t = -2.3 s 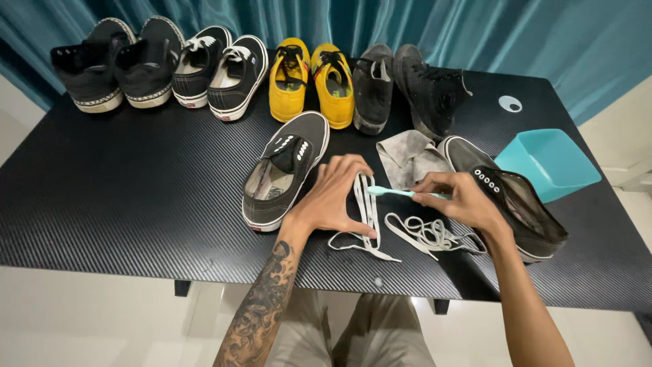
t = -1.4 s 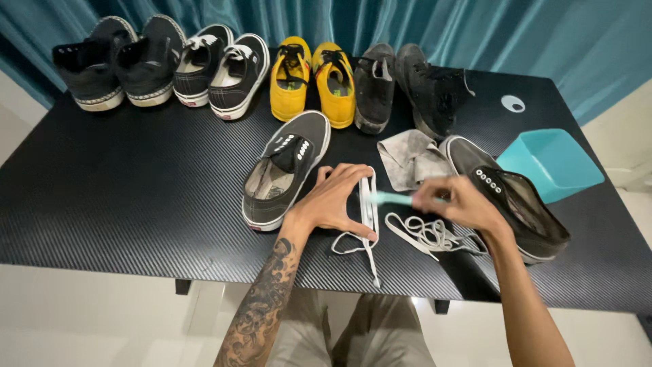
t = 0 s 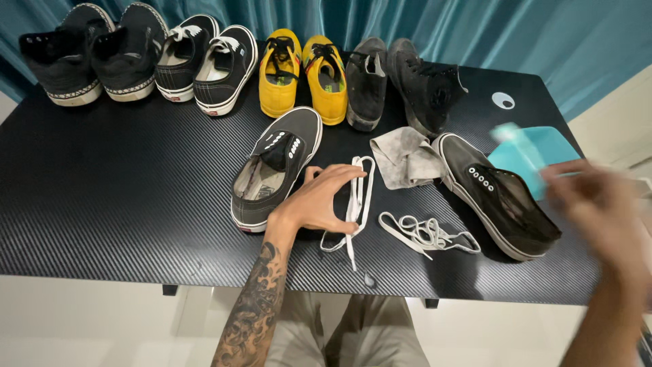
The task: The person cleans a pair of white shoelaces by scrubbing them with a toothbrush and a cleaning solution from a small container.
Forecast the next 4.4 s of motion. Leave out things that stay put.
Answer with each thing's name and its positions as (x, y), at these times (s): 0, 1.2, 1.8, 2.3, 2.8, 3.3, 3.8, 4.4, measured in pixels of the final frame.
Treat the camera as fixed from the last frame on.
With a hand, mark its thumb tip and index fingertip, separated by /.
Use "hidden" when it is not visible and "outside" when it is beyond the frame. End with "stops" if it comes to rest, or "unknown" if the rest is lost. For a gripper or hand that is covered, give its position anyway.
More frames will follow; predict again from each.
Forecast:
mint green toothbrush: (532, 159) (392, 201) (388, 211) (392, 215) (398, 197) (392, 204) (389, 216) (391, 217)
left hand: (355, 230)/(366, 175) (361, 184)/(363, 177) (360, 185)/(360, 183) (360, 185)/(361, 183) (366, 183)/(360, 178) stops
right hand: (544, 175)/(543, 179) (399, 212)/(395, 206) (395, 220)/(394, 214) (402, 222)/(401, 220) (407, 208)/(404, 204) (403, 212)/(398, 208) (397, 226)/(396, 222) (402, 225)/(401, 220)

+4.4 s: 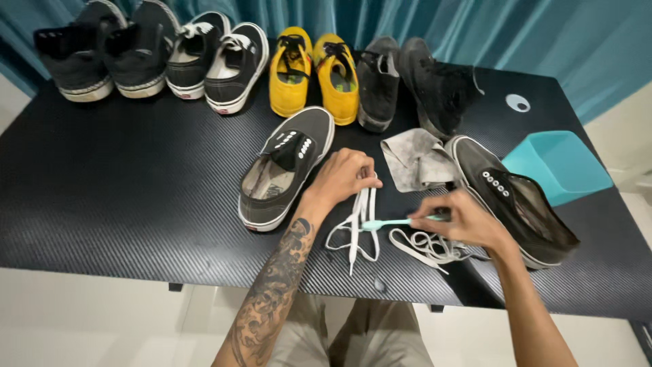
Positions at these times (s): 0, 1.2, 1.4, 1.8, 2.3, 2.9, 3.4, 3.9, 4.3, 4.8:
mint green toothbrush: (401, 221) (401, 215) (401, 221) (403, 200) (402, 206) (404, 198) (403, 199) (404, 205) (408, 209) (410, 199)
right hand: (413, 230)/(412, 225) (409, 225)/(408, 220) (408, 229)/(409, 227) (411, 211)/(407, 208) (414, 216)/(408, 210) (413, 208)/(410, 204) (412, 208)/(409, 204) (414, 215)/(411, 210) (416, 217)/(413, 214) (420, 208)/(417, 205)

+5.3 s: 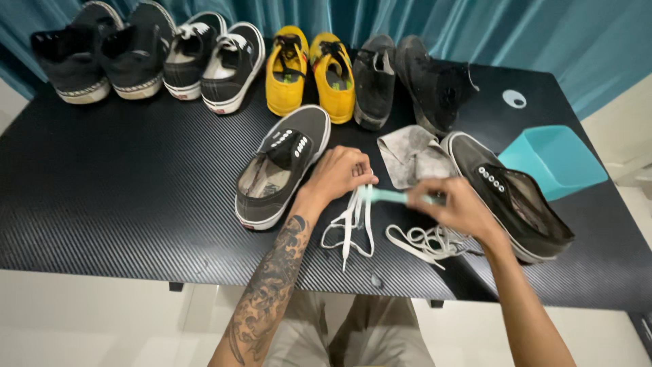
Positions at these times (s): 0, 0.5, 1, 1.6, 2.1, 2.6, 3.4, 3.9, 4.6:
mint green toothbrush: (402, 198) (394, 217) (396, 216) (393, 213) (415, 203) (394, 202) (416, 176) (578, 172) (574, 161)
white shoelace: (354, 216) (354, 214) (354, 215) (353, 214) (357, 210) (359, 210) (363, 186) (371, 195) (369, 196)
left hand: (372, 181)/(367, 175) (373, 182)/(367, 176) (374, 181)/(367, 175) (374, 181)/(366, 175) (377, 163)/(369, 164) (357, 213)/(341, 211) (342, 188)/(343, 168) (370, 219)/(370, 217) (368, 198)/(358, 209)
right hand: (408, 206)/(406, 200) (403, 226)/(401, 221) (401, 225)/(402, 220) (402, 222)/(402, 217) (421, 212)/(418, 201) (377, 225)/(390, 226) (403, 198)/(408, 190) (578, 179)/(587, 175) (579, 170)/(591, 170)

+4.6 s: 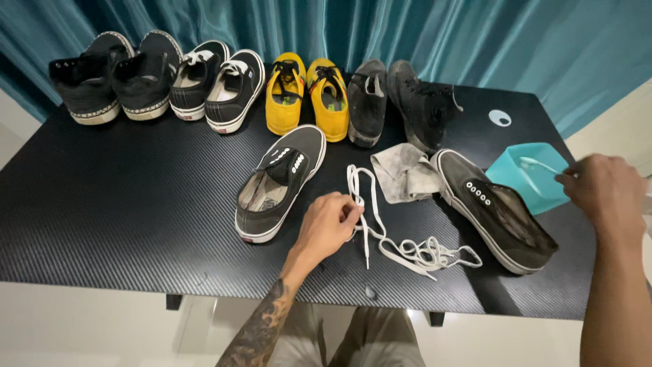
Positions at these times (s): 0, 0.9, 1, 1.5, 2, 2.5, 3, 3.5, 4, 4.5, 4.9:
mint green toothbrush: (555, 172) (389, 203) (387, 202) (388, 197) (389, 209) (394, 193) (391, 203) (390, 213) (392, 211) (394, 201) (393, 210)
left hand: (361, 208)/(352, 219) (354, 201)/(354, 196) (355, 216)/(355, 196) (361, 224)/(359, 182) (360, 228)/(356, 184) (360, 229)/(357, 184) (360, 230)/(356, 184) (361, 230)/(357, 184) stops
right hand: (560, 181)/(571, 180) (394, 213)/(390, 205) (395, 210)/(391, 203) (396, 205)/(392, 199) (394, 214)/(395, 212) (399, 200)/(401, 198) (397, 209)/(397, 207) (394, 219)/(395, 216) (398, 217)/(398, 214) (397, 207)/(398, 203) (402, 216)/(402, 213)

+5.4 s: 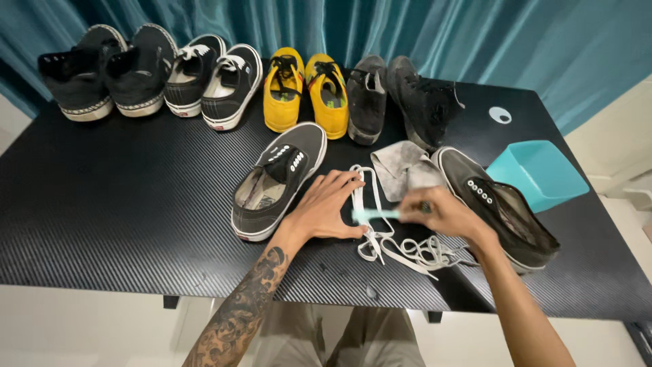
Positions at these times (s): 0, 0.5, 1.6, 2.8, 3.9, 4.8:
mint green toothbrush: (392, 214) (397, 196) (403, 206) (395, 233) (402, 217) (396, 237)
left hand: (362, 235)/(363, 186) (363, 235)/(364, 185) (358, 200)/(364, 189) (362, 198)/(364, 185) (364, 208)/(353, 203) (363, 206)/(350, 200)
right hand: (398, 220)/(397, 216) (406, 204)/(406, 200) (411, 214)/(410, 210) (402, 239)/(404, 235) (410, 224)/(407, 220) (405, 243)/(407, 243)

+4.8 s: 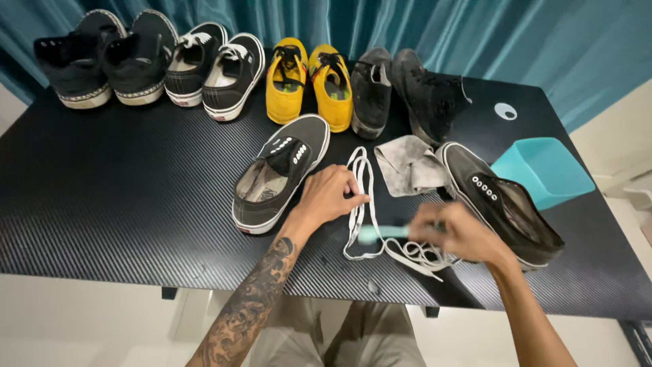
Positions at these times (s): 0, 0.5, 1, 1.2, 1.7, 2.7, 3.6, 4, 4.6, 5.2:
mint green toothbrush: (399, 232) (391, 233) (393, 233) (399, 222) (402, 216) (396, 236) (531, 182) (397, 163) (436, 78) (535, 76)
white shoelace: (361, 204) (361, 204) (362, 204) (363, 204) (362, 204) (362, 204) (361, 205) (361, 205) (365, 188) (385, 128)
left hand: (367, 201)/(353, 195) (367, 201)/(355, 195) (366, 201)/(356, 196) (367, 201)/(355, 196) (367, 201)/(355, 195) (367, 201)/(355, 196) (366, 181)/(351, 183) (356, 174)/(352, 174) (395, 157)/(385, 148) (369, 95)/(339, 102)
right hand: (409, 240)/(410, 239) (399, 239)/(400, 238) (401, 242)/(401, 242) (406, 232)/(409, 232) (412, 224)/(411, 226) (406, 247)/(407, 246) (543, 200)/(542, 195) (371, 205)/(393, 188) (400, 136)/(427, 123) (446, 123)/(497, 121)

